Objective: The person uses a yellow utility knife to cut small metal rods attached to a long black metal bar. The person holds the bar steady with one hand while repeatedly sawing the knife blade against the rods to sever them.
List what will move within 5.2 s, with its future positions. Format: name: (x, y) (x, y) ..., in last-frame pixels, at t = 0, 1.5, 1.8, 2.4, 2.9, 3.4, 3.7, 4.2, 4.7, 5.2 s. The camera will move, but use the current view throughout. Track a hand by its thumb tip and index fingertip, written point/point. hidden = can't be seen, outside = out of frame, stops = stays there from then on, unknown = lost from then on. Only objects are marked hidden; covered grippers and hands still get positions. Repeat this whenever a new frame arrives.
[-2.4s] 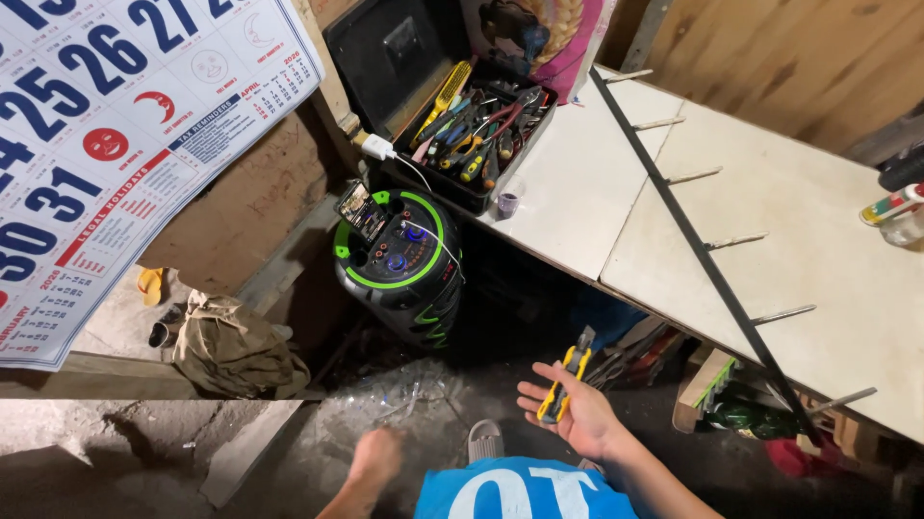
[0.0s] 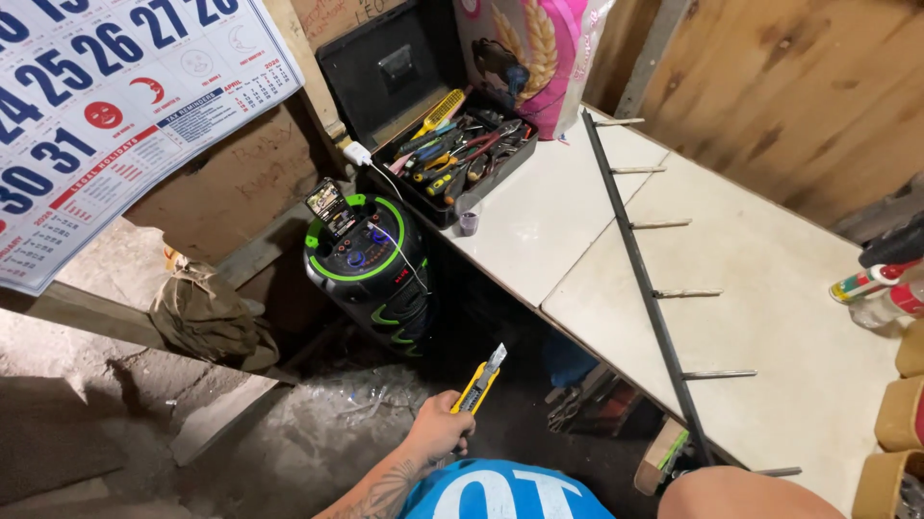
yellow utility knife: (478, 386) (596, 377) (604, 330) (546, 265) (564, 262) (610, 294) (638, 312) (633, 288) (618, 272) (623, 271)
long black metal bar with rods: (641, 259) (641, 259) (641, 259) (641, 259) (638, 253) (641, 255) (641, 255) (638, 259) (643, 284) (647, 290)
left hand: (469, 428)/(469, 416) (600, 407)/(591, 408) (595, 355)/(592, 362) (541, 289)/(537, 285) (559, 274)/(545, 285) (608, 302)/(612, 293) (636, 321)/(627, 323) (630, 293)/(626, 295) (614, 278)/(609, 279) (621, 277)/(620, 276)

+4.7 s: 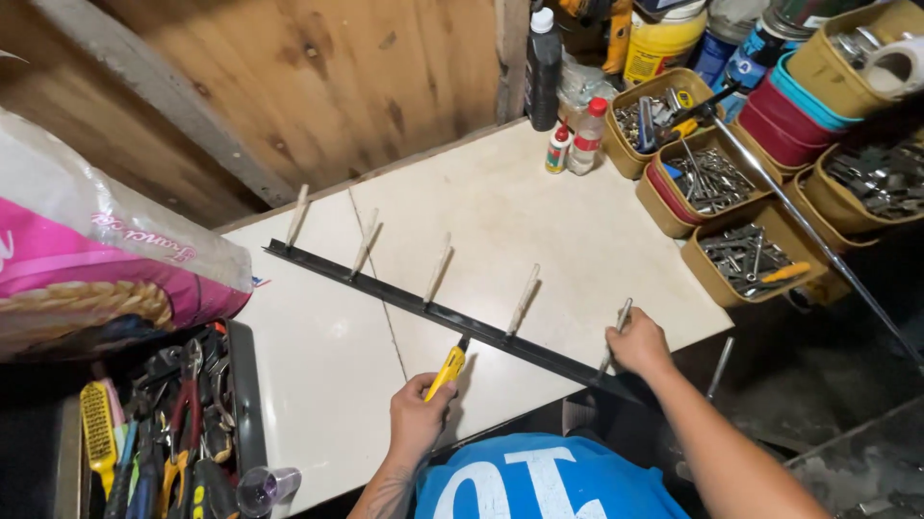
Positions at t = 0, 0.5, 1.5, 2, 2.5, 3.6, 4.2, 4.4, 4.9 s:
yellow utility knife: (448, 371) (450, 367) (493, 319) (518, 322) (516, 317) (521, 283) (528, 281) stops
left hand: (452, 383)/(450, 381) (456, 380)/(453, 368) (493, 331)/(488, 311) (513, 355)/(517, 305) (509, 356)/(518, 309) (520, 303)/(515, 279) (524, 300)/(519, 277) stops
right hand: (610, 330)/(619, 326) (618, 329)/(628, 331) (524, 346)/(527, 324) (512, 336)/(505, 337) (513, 339)/(503, 334) (535, 350)/(525, 319) stops

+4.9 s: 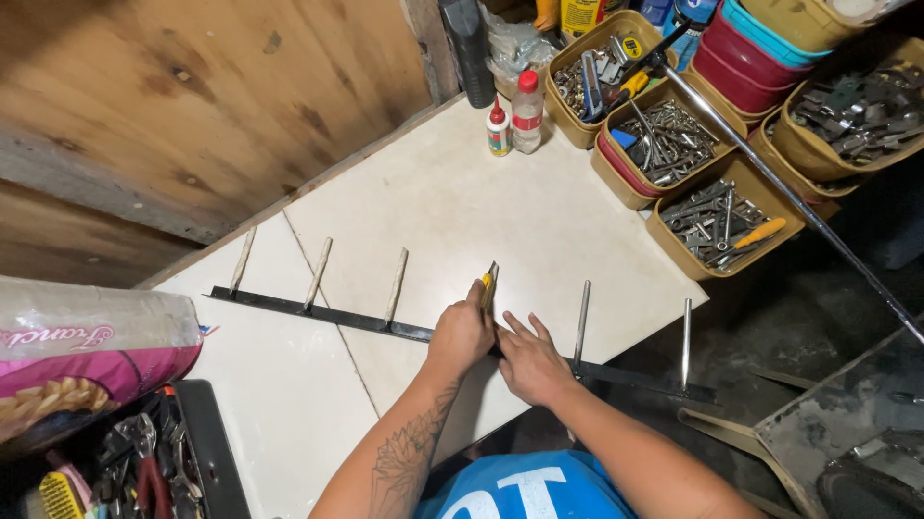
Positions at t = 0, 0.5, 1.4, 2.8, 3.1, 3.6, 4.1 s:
left hand: (485, 315)/(478, 284) (486, 314)/(479, 283) (493, 327)/(484, 297) (493, 311)/(480, 285) (491, 313)/(480, 284) (488, 324)/(478, 293) (487, 336)/(476, 299)
right hand: (501, 362)/(492, 332) (500, 361)/(491, 334) (506, 361)/(489, 318) (509, 358)/(493, 310) (508, 357)/(493, 312) (508, 358)/(488, 317) (504, 357)/(487, 320)

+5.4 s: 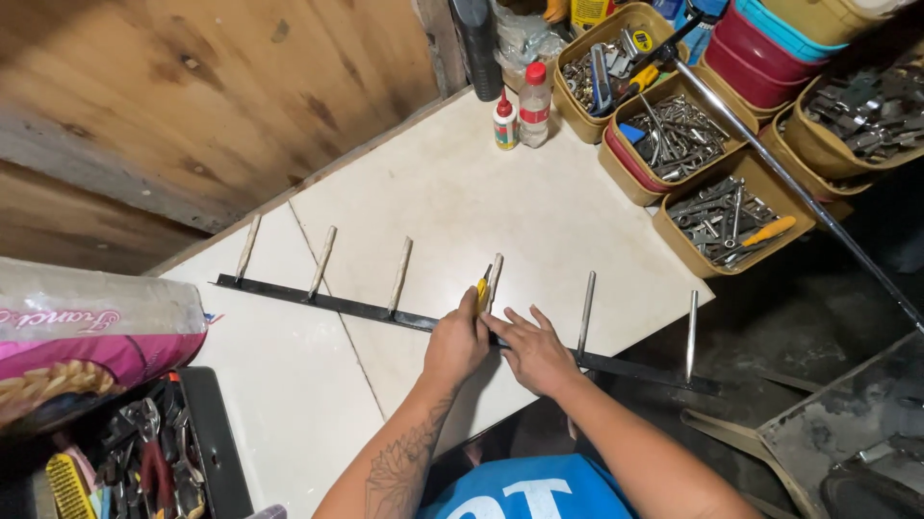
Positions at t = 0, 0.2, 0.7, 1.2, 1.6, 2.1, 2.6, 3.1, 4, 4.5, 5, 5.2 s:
yellow utility knife: (482, 293) (483, 293) (485, 293) (485, 295) (482, 300) (477, 310) (477, 311) (481, 303) (479, 314) stops
left hand: (480, 322)/(474, 292) (482, 321)/(475, 292) (482, 322)/(475, 293) (483, 327)/(476, 296) (483, 334)/(474, 301) (480, 345)/(472, 312) (474, 343)/(470, 311) (479, 335)/(476, 305) (478, 348)/(471, 316) (475, 358)/(469, 324) stops
right hand: (501, 351)/(482, 317) (501, 352)/(482, 317) (502, 351)/(481, 316) (503, 352)/(483, 319) (499, 350)/(481, 324) (500, 350)/(477, 330) (501, 352)/(482, 321) (501, 351)/(480, 321) (500, 351)/(478, 327) (501, 351)/(474, 334) stops

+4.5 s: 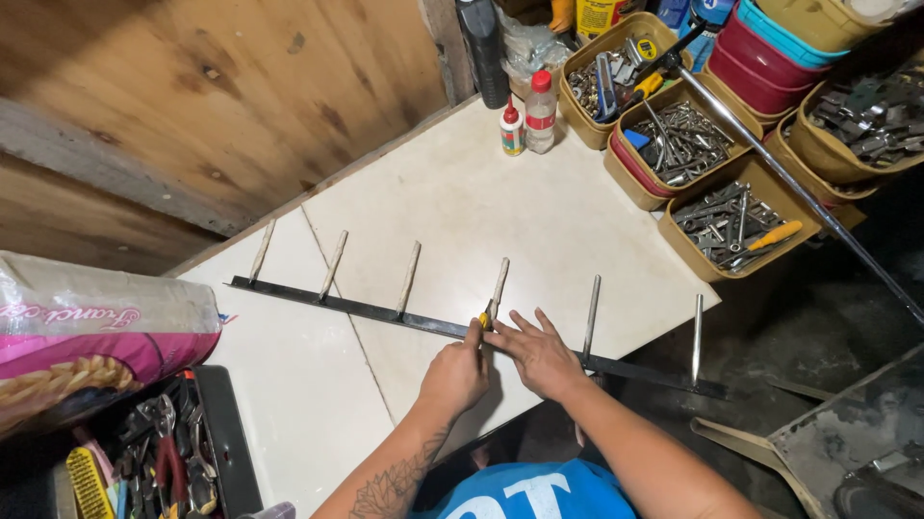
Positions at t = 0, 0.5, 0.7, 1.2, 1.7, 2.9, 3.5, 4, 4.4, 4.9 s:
yellow utility knife: (484, 321) (482, 322) (482, 320) (482, 321) (482, 325) (479, 334) (475, 341) (474, 351) (475, 361) (462, 365)
left hand: (482, 359)/(477, 325) (479, 358)/(475, 328) (480, 357)/(475, 325) (478, 357)/(475, 325) (480, 362)/(476, 329) (477, 371)/(472, 337) (468, 378)/(471, 341) (468, 385)/(466, 348) (466, 393)/(469, 356) (459, 391)/(454, 360)
right hand: (508, 353)/(482, 336) (508, 354)/(481, 341) (509, 354)/(481, 341) (511, 354)/(480, 339) (510, 355)/(480, 343) (510, 358)/(477, 348) (528, 361)/(476, 353) (530, 362)/(476, 356) (521, 360)/(483, 346) (524, 294)/(517, 293)

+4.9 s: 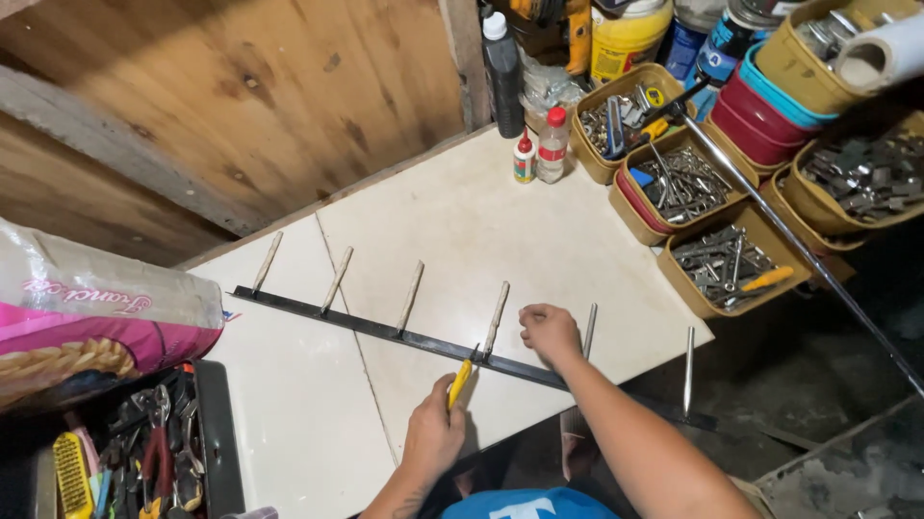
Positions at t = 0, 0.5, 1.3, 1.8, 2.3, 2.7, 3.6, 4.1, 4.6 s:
right hand: (526, 316)/(519, 315) (501, 349)/(498, 342) (501, 372)/(498, 364) stops

